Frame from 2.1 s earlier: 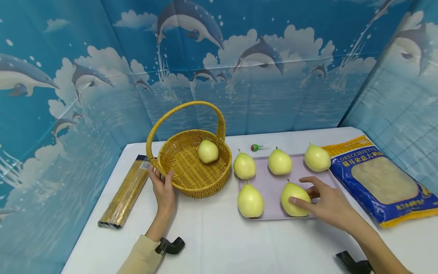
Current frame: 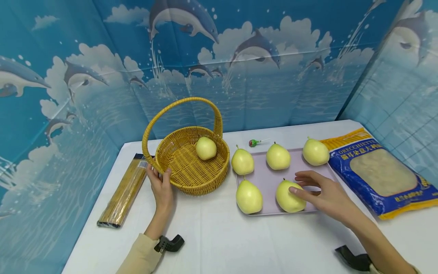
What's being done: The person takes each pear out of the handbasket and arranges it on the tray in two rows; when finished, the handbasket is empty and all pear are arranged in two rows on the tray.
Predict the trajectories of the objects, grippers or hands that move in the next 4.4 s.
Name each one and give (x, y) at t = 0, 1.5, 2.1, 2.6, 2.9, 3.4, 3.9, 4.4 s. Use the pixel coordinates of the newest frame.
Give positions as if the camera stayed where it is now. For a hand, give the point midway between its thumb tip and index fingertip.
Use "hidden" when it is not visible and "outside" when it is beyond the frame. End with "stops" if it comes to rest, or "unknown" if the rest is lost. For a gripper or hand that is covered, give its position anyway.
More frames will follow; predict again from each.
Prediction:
yellow-green pear: (206, 148) (205, 148) (206, 148) (204, 152) (203, 153) (201, 151) (219, 145) (272, 152)
right hand: (300, 181) (218, 141) (211, 135) (206, 146) (206, 149) (205, 148) (224, 141) (274, 146)

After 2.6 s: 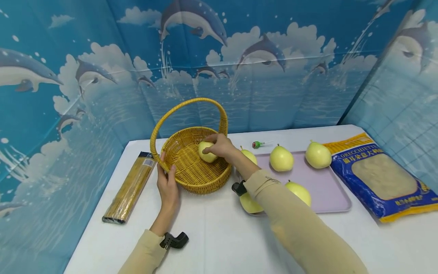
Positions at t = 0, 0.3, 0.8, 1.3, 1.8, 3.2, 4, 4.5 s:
yellow-green pear: (208, 151) (207, 153) (206, 151) (225, 146) (276, 153) (333, 190) stops
right hand: (211, 146) (211, 149) (210, 148) (229, 142) (278, 147) (340, 183) (334, 178) (325, 171)

